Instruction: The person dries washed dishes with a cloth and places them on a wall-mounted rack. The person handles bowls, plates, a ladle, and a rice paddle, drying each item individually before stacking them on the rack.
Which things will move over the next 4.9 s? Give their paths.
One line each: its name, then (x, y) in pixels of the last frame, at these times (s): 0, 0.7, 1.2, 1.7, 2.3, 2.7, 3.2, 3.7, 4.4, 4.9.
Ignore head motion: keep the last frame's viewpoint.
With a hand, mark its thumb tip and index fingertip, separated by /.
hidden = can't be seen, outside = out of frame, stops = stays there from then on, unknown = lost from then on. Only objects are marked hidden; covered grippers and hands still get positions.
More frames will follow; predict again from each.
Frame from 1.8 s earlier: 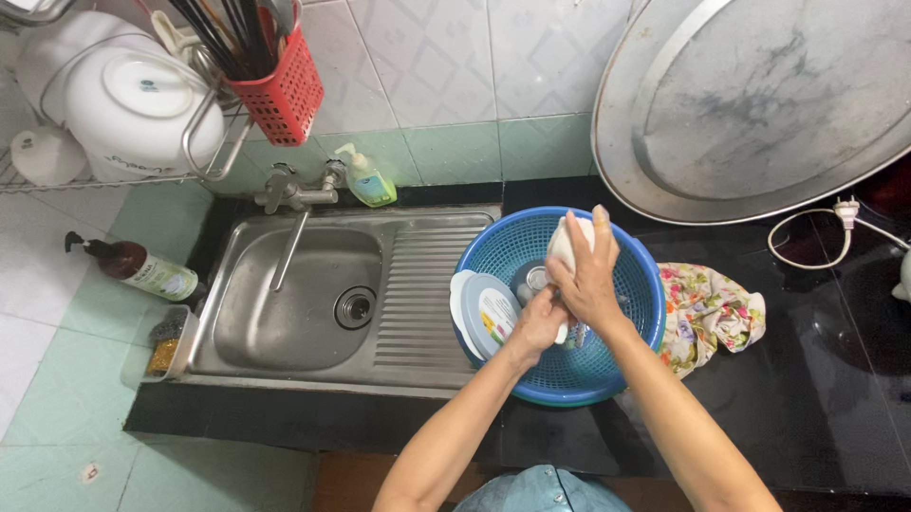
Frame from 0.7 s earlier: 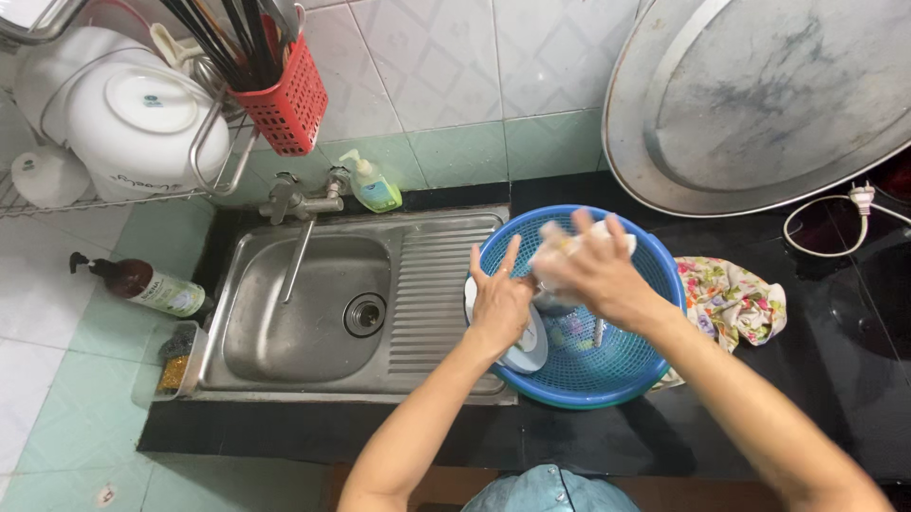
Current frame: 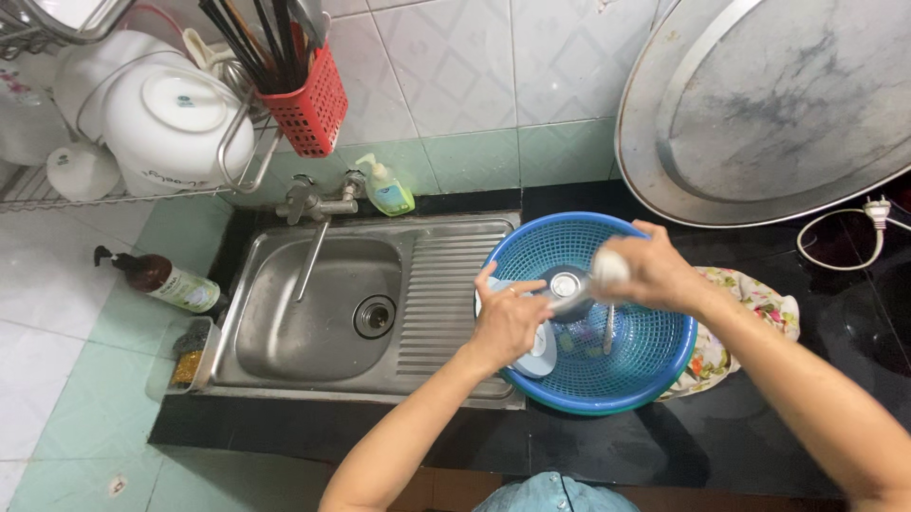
white drying cloth: (611, 267) (623, 225) (565, 267) (597, 284) (609, 276) (628, 255) (568, 365) stops
white plastic rice paddle: (572, 296) (568, 255) (560, 236) (570, 262) (567, 286) (552, 274) (505, 263) (455, 236) (323, 17) (303, 16)
left hand: (546, 312)/(544, 312) (555, 296)/(561, 299) (556, 289)/(556, 259) (552, 288)/(535, 244) (545, 294)/(544, 276) (508, 286)/(511, 268) (474, 264)/(469, 273) (432, 230)/(429, 197) (338, 183)/(287, 123) (323, 138)/(289, 71)
right hand: (599, 294)/(601, 270) (612, 211)/(616, 216) (557, 258)/(545, 258) (577, 297)/(580, 282) (602, 276)/(599, 262) (628, 253)/(636, 244) (529, 310)/(523, 273) (471, 243)/(457, 233) (326, 41)/(337, 31) (302, 49)/(318, 54)

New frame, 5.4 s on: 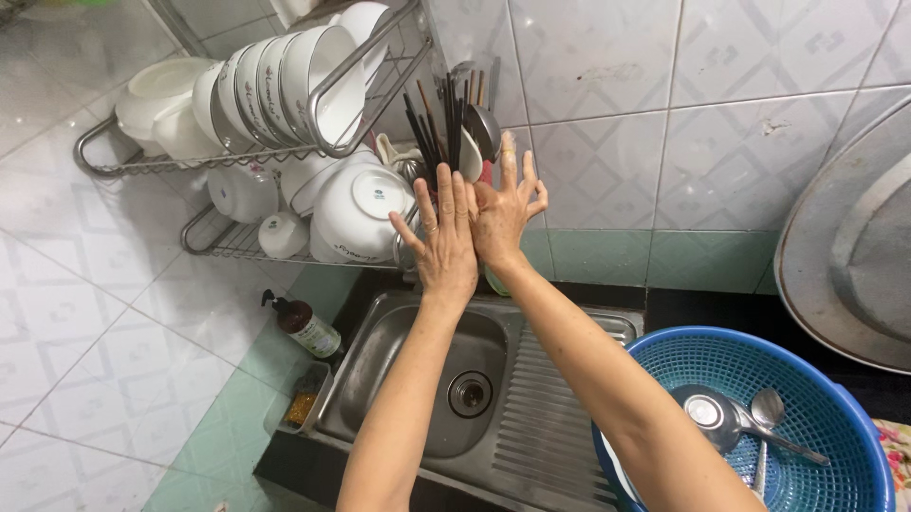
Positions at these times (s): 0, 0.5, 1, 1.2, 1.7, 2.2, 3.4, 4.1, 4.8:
white drying cloth: (702, 506) (702, 506) (702, 506) (702, 506) (695, 509) (860, 478) (774, 402) (759, 417) (752, 377)
metal spoon: hidden hidden hidden hidden hidden hidden (735, 373) (712, 401) (700, 401)
left hand: (458, 222)/(455, 174) (490, 266)/(478, 210) (625, 385)/(620, 334) (659, 412)/(658, 368) (710, 446)/(717, 413) (750, 439)/(750, 428) (718, 406)/(717, 390) (679, 420)/(695, 412) (704, 414)/(694, 412)
right hand: (462, 183)/(471, 197) (517, 248)/(515, 214) (653, 390)/(647, 360) (685, 455)/(676, 425) outside/(689, 473) (837, 509)/(863, 469) (753, 408)/(739, 392) (789, 367)/(749, 365) (726, 369)/(723, 360)

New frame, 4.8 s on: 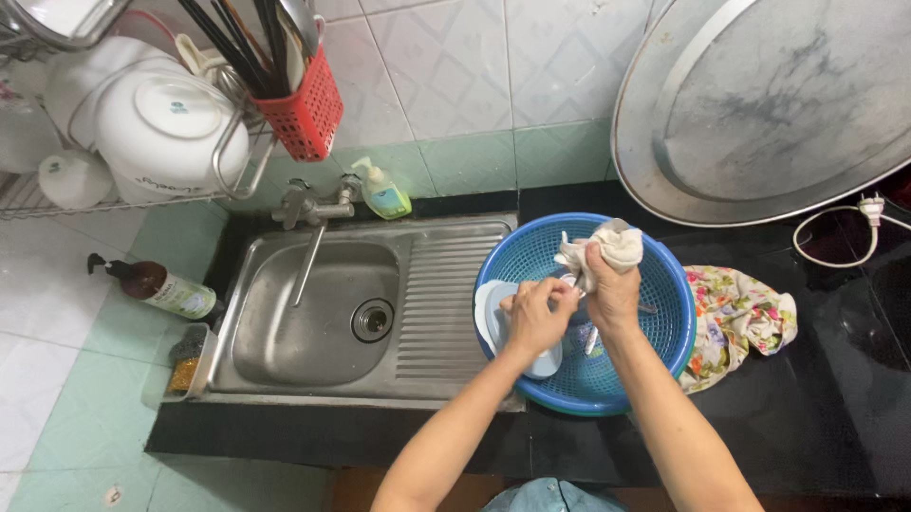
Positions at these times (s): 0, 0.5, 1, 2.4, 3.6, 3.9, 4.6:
white drying cloth: (605, 249) (607, 265) (625, 256) (700, 239) (576, 308) (599, 304) (581, 365)
metal spoon: (572, 283) (564, 281) (577, 274) (562, 270) hidden hidden (498, 270)
left hand: (575, 293)/(569, 294) (547, 299)/(541, 308) (555, 290)/(560, 307) (551, 268)/(564, 252) (555, 294)/(549, 293) (537, 290)/(532, 294) (476, 266)/(473, 270)
right hand: (590, 249)/(589, 242) (595, 278)/(596, 255) (597, 261)/(611, 247) (658, 269)/(677, 213) (579, 306)/(562, 261) (602, 308)/(585, 257) (522, 289)/(513, 270)

